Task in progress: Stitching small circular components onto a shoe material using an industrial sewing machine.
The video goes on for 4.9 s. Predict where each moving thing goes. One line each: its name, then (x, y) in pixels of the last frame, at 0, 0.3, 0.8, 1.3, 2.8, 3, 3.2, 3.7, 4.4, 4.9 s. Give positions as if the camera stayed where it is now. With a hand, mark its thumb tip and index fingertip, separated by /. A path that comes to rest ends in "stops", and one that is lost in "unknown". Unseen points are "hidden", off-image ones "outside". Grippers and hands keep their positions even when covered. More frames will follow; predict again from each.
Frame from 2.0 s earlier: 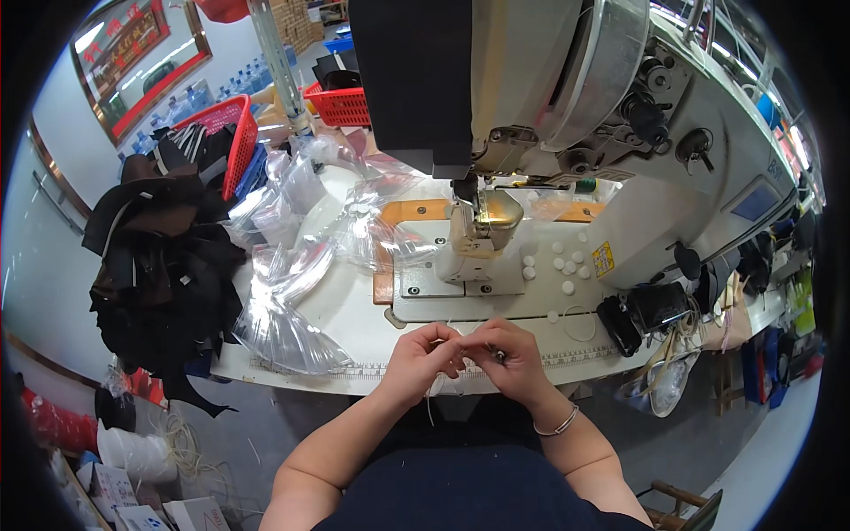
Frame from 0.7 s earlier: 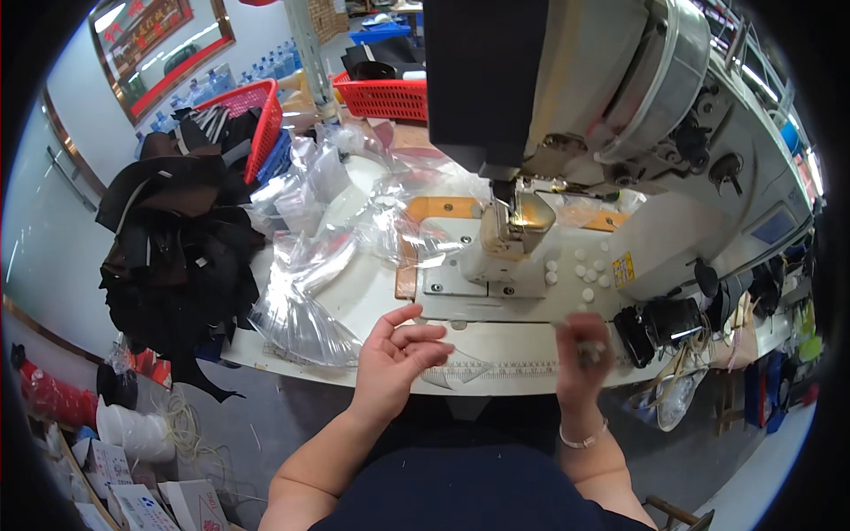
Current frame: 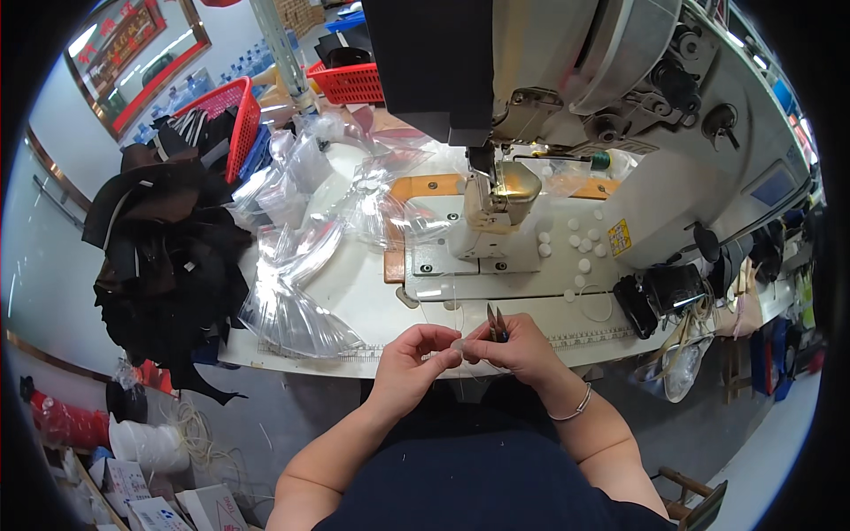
metal thread snips: (497, 325) (496, 322) (494, 320) (496, 323) (537, 307) (536, 248) (563, 224) (557, 227) hidden hidden
clear plastic shoe piece: (458, 339) (456, 335) (455, 334) (453, 335) (471, 329) (483, 247) (484, 218) (479, 240) (489, 241) (489, 234)
left hand: (457, 353)/(453, 338) (453, 348)/(450, 331) (454, 347)/(451, 328) (453, 342)/(446, 326) (451, 293)/(450, 288) (450, 223)/(451, 223) (474, 190)/(475, 184) (480, 187)/(482, 180) (468, 193)/(473, 194) (467, 191)/(469, 192)
right hand: (468, 349)/(469, 351) (468, 345)/(466, 343) (465, 341)/(462, 343) (482, 341)/(465, 339) (538, 268)/(531, 261) (542, 220)/(530, 203) (572, 205)/(561, 185) (565, 211)/(557, 194) (556, 178)/(543, 157) (527, 171)/(533, 147)

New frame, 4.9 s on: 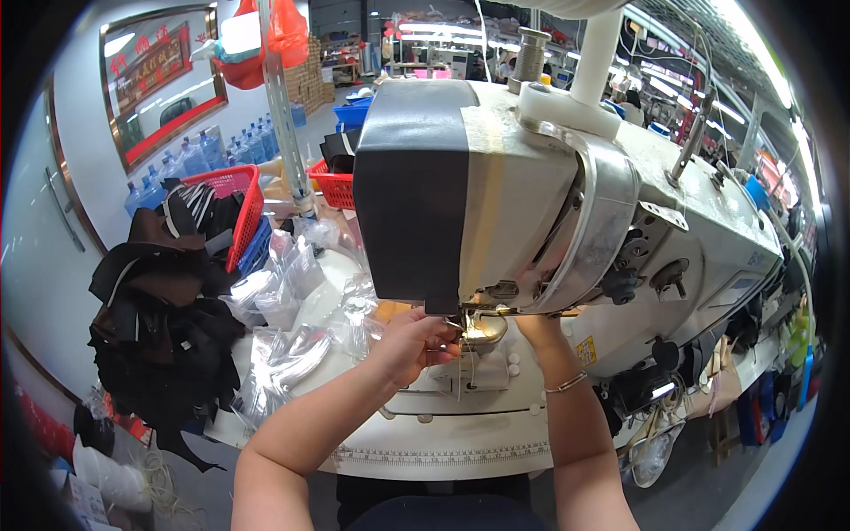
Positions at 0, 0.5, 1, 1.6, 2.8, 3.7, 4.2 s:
metal thread snips: hidden hidden (547, 334) (520, 381) (532, 354) (535, 358) (549, 326)
clear plastic shoe piece: (462, 361) (471, 353) (463, 355) (453, 351) (450, 355) (458, 357) (448, 349)
left hand: (446, 323)/(448, 323) (449, 324)/(454, 329) (448, 325)/(447, 336) (444, 325)/(457, 301) (451, 320)/(454, 320) (447, 332)/(435, 335) (462, 329)/(458, 307)
right hand: (503, 298)/(510, 276) (514, 355)/(514, 361) (540, 305)/(548, 319) (508, 356)/(505, 344) (515, 336)/(516, 330) (524, 329)/(525, 342) (523, 319)/(539, 326)

